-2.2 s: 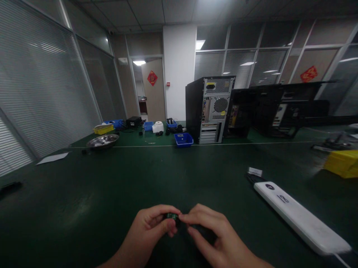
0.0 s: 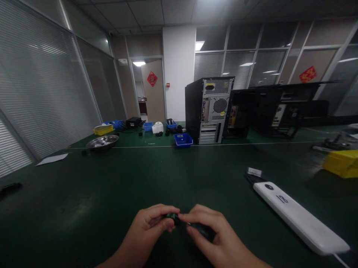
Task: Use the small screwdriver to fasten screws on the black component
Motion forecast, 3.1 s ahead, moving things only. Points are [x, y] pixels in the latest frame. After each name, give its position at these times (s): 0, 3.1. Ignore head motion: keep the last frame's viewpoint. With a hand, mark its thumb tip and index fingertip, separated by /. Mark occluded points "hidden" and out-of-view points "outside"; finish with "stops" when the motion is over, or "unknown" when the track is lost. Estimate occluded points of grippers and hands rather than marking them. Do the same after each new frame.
right hand: [189, 229]/[176, 220] [181, 229]/[188, 228]

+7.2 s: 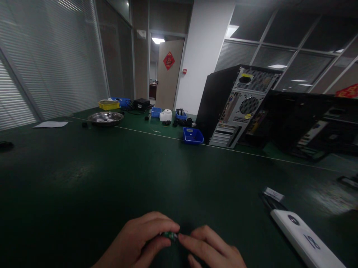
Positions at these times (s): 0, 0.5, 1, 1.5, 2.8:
small green-handled screwdriver: hidden hidden [201, 244] [199, 245] [209, 266]
black plastic component housing: [168, 236] [169, 236] [165, 251] [166, 254] [178, 251]
small green circuit board: [170, 235] [170, 236] [176, 244] [182, 252] [183, 254]
left hand: [167, 242]/[185, 233] [172, 241]/[182, 239] [170, 242]/[179, 256] [164, 231]/[175, 233] outside/[185, 244]

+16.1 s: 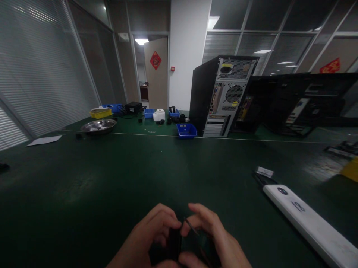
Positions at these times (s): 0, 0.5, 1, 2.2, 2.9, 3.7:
small green-handled screwdriver: [201, 240] [203, 240] [202, 228] [197, 228] [194, 233] [195, 238]
black plastic component housing: [175, 243] [175, 242] [172, 225] [170, 226] [167, 218] [165, 224]
small green circuit board: [182, 243] [182, 240] [174, 225] [167, 226] [167, 217] [167, 223]
left hand: outside/[184, 234] outside/[183, 232] [181, 241]/[179, 218] [175, 224]/[182, 220] [173, 225]/[178, 215] [176, 233]/[179, 225]
right hand: [186, 258]/[188, 209] [186, 256]/[189, 210] [192, 239]/[190, 209] [193, 235]/[184, 225] [191, 239]/[175, 228] [189, 247]/[175, 233]

